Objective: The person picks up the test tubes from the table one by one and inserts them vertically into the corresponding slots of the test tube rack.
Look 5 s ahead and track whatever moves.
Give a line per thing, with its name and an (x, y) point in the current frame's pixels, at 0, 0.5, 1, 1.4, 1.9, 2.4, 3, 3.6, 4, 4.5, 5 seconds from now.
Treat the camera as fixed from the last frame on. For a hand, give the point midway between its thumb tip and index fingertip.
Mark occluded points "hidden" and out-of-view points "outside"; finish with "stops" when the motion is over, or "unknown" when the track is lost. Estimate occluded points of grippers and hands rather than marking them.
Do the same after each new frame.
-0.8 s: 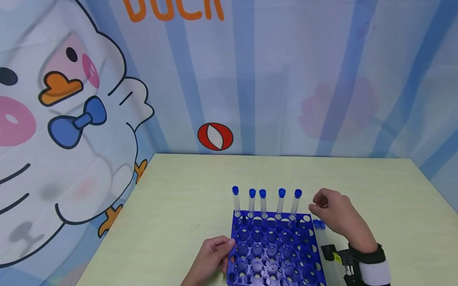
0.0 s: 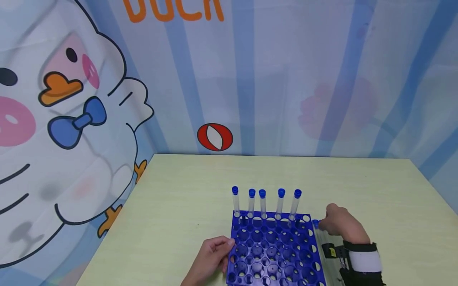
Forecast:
clear test tube with blue cap: (324, 238) (324, 237) (326, 236) (330, 224) (326, 207) (317, 201) (311, 207) stops
right hand: (317, 220) (318, 219) (318, 219) (323, 213) (325, 188) (316, 183) (308, 193) (306, 197) (306, 197) (313, 207) (316, 218)

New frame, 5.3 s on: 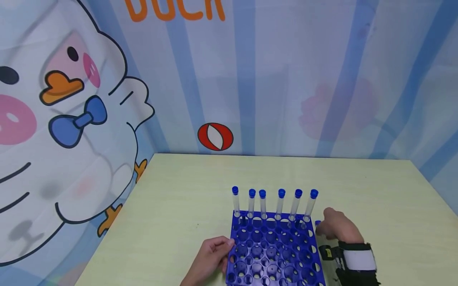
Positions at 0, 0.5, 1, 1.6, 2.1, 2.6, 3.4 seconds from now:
clear test tube with blue cap: (321, 238) (323, 235) (331, 225) (332, 220) (318, 217) (265, 219) (235, 217)
right hand: (315, 222) (316, 221) (321, 214) (331, 204) (317, 203) (263, 207) (237, 203)

